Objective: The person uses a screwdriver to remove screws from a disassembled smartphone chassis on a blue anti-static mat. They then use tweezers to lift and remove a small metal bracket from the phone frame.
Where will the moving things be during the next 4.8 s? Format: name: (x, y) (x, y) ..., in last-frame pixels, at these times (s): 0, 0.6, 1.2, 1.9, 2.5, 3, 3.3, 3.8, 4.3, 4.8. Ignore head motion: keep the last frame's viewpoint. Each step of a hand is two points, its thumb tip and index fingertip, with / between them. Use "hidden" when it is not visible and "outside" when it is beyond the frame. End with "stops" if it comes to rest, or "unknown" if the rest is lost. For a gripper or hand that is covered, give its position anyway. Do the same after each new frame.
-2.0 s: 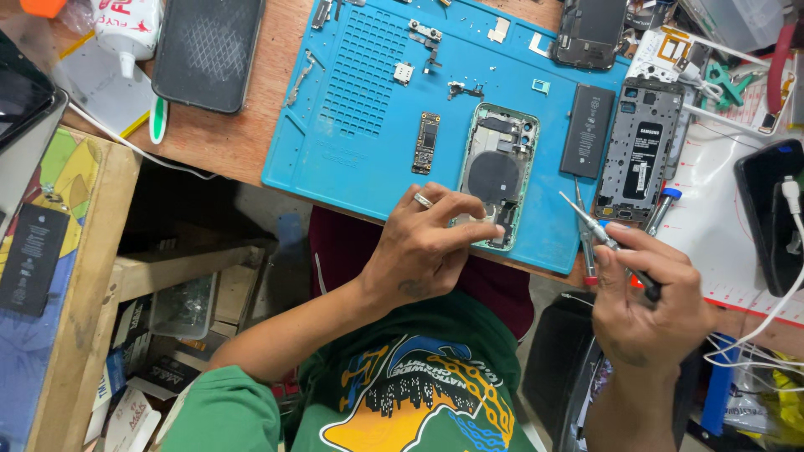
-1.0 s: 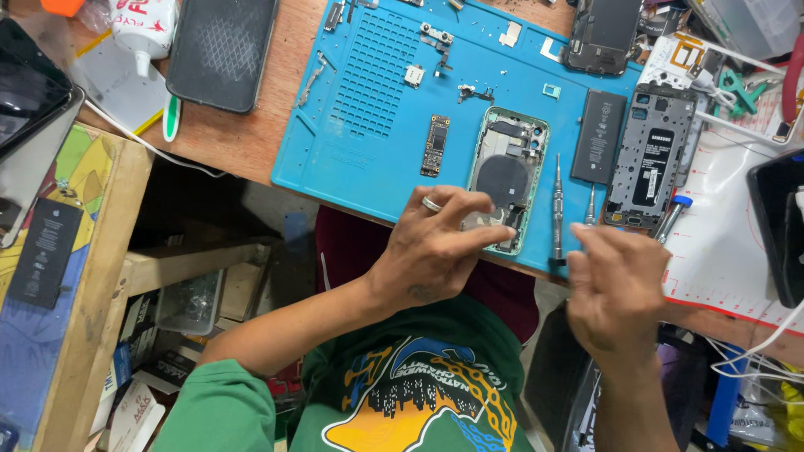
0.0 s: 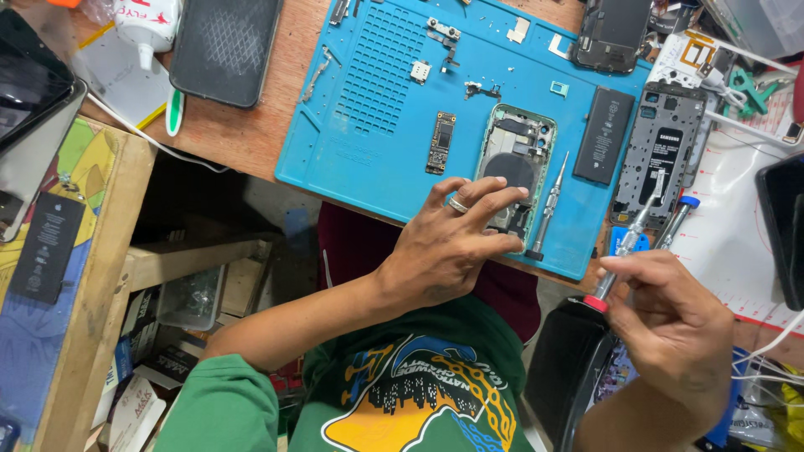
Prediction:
silver screwdriver with red cap: (628, 241) (484, 262) (246, 191) (369, 202) (515, 209) (534, 216) (609, 225) (613, 226) (600, 233) (600, 233)
silver screwdriver with blue cap: (665, 239) (665, 239) (665, 239) (665, 239) (665, 239) (665, 239) (665, 239) (665, 239) (653, 256) (700, 244)
left hand: (487, 248)/(516, 247) (440, 245)/(453, 250) (368, 223)/(377, 231) (369, 215)/(346, 196) (457, 225)/(447, 202) (449, 216)/(443, 203) (462, 221)/(456, 208) (472, 218)/(468, 207) stops
right hand: (611, 301)/(616, 267) (551, 253)/(592, 240) (347, 180)/(371, 162) (462, 193)/(495, 181) (562, 211)/(578, 199) (577, 221)/(605, 213) (610, 232)/(630, 240) (585, 241)/(584, 223) (665, 228)/(686, 219) (714, 221)/(749, 198)

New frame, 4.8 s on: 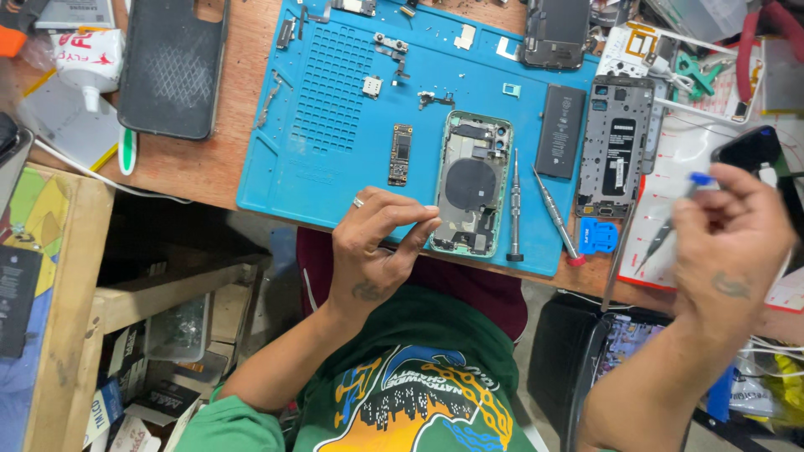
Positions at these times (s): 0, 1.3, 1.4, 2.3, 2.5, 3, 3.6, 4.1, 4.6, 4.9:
silver screwdriver with blue cap: (670, 223) (647, 241) (635, 232) (563, 231) (559, 232) (558, 232) (556, 229) (553, 232) (561, 233) (568, 240)
left hand: (437, 222)/(431, 210) (466, 235)/(463, 222) (463, 233)/(459, 220) (460, 235)/(455, 223) (460, 236)/(455, 224) (461, 236)/(454, 224) (463, 238)/(457, 226) (465, 237)/(455, 227) (470, 241)/(459, 231) (480, 247)/(468, 236)
right hand: (683, 199)/(715, 172) (611, 235)/(743, 237) (606, 228)/(741, 235) (534, 232)/(659, 219) (532, 233)/(655, 220) (530, 232)/(657, 217) (528, 231)/(646, 211) (524, 230)/(644, 219) (536, 230)/(650, 209) (536, 233)/(660, 207)

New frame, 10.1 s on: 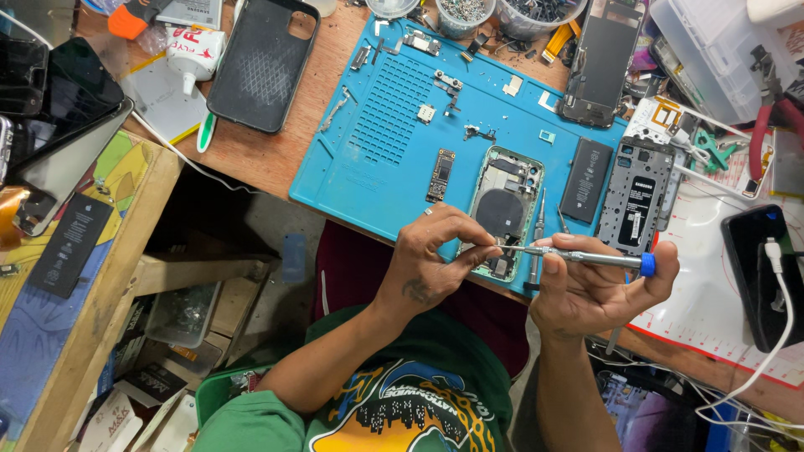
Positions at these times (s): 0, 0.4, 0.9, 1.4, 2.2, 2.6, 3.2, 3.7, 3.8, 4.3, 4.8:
silver screwdriver with blue cap: (578, 256) (577, 256) (579, 257) (599, 280) (592, 299) (581, 291) (579, 290) (576, 291) (575, 291) (560, 281) (556, 283)
left hand: (497, 252)/(488, 243) (499, 254)/(487, 245) (500, 257)/(486, 247) (480, 261)/(500, 252) (486, 272)/(510, 277) (486, 273)/(510, 276) (487, 275)/(508, 278) (480, 270)/(505, 270) (479, 270)/(504, 270) (485, 274)/(509, 277) (486, 267)/(501, 268)
right hand: (555, 255)/(660, 255) (553, 255)/(659, 255) (556, 256)/(662, 256) (580, 275)/(682, 283) (573, 295)/(665, 298) (559, 289)/(651, 287) (558, 288)/(648, 284) (556, 288)/(642, 284) (555, 289)/(640, 284) (537, 287)/(614, 263) (537, 293)/(600, 267)

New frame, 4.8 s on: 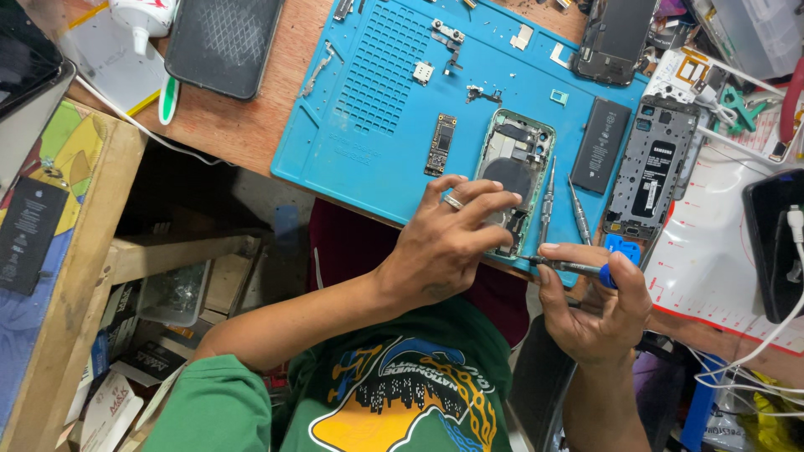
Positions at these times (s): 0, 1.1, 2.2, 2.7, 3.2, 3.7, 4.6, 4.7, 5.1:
left hand: (485, 242)/(502, 243) (492, 255)/(502, 251) (481, 244)/(499, 239) (491, 251)/(508, 250) (489, 252)/(504, 249) (480, 240)/(494, 241) (466, 233)/(485, 227) stops
right hand: (541, 271)/(621, 252) (537, 272)/(614, 265) (536, 259)/(570, 236) (548, 260)/(562, 239) (548, 272)/(573, 247) (542, 266)/(570, 252) (539, 268)/(576, 243) stops

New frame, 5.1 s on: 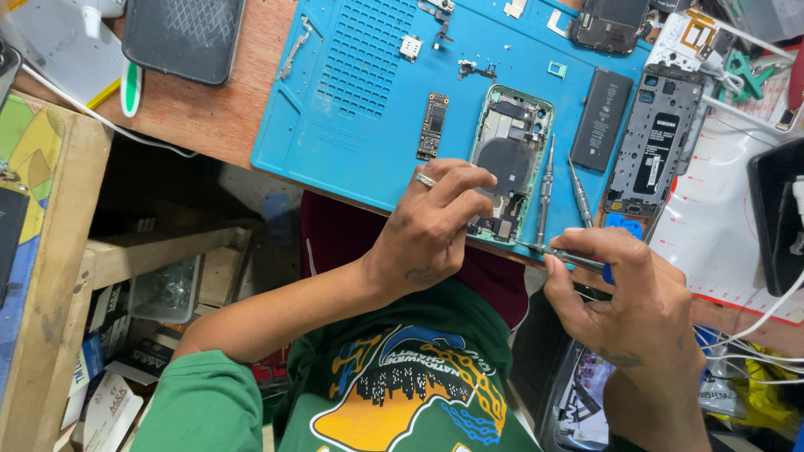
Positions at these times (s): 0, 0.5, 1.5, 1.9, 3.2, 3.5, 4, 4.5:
left hand: (462, 215)/(481, 211) (462, 216)/(482, 212) (512, 252)/(503, 236) (513, 252)/(505, 238) (505, 252)/(502, 236) stops

